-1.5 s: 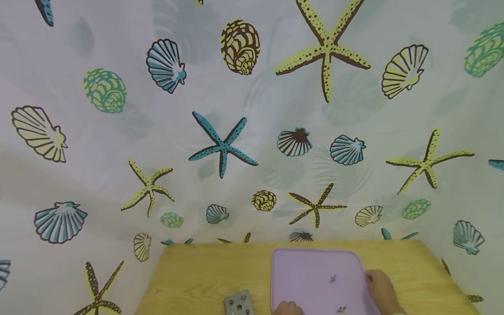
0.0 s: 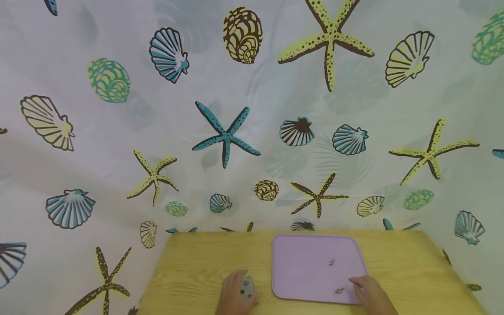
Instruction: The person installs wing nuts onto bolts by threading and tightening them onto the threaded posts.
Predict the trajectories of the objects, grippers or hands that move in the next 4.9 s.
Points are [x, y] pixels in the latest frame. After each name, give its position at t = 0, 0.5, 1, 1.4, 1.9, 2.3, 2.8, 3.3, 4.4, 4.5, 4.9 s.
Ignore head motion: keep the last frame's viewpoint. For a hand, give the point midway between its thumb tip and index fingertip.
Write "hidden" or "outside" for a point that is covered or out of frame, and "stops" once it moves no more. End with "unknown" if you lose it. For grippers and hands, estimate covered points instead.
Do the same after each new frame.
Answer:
gray metal block with bolts: [244, 289] [241, 293] [243, 292] [245, 291] [250, 292] [251, 292] stops
metal wing nut: [339, 290] [339, 290] [339, 290] [339, 290] [339, 290] [337, 286] [330, 285] [302, 285] [249, 295] stops
left hand: [255, 276] [234, 286] [243, 287] [244, 285] [249, 286] [250, 287] [251, 287] stops
right hand: [345, 277] [283, 283] [309, 279] [339, 279] [338, 280] [337, 284] [331, 281] [305, 282] [252, 289] stops

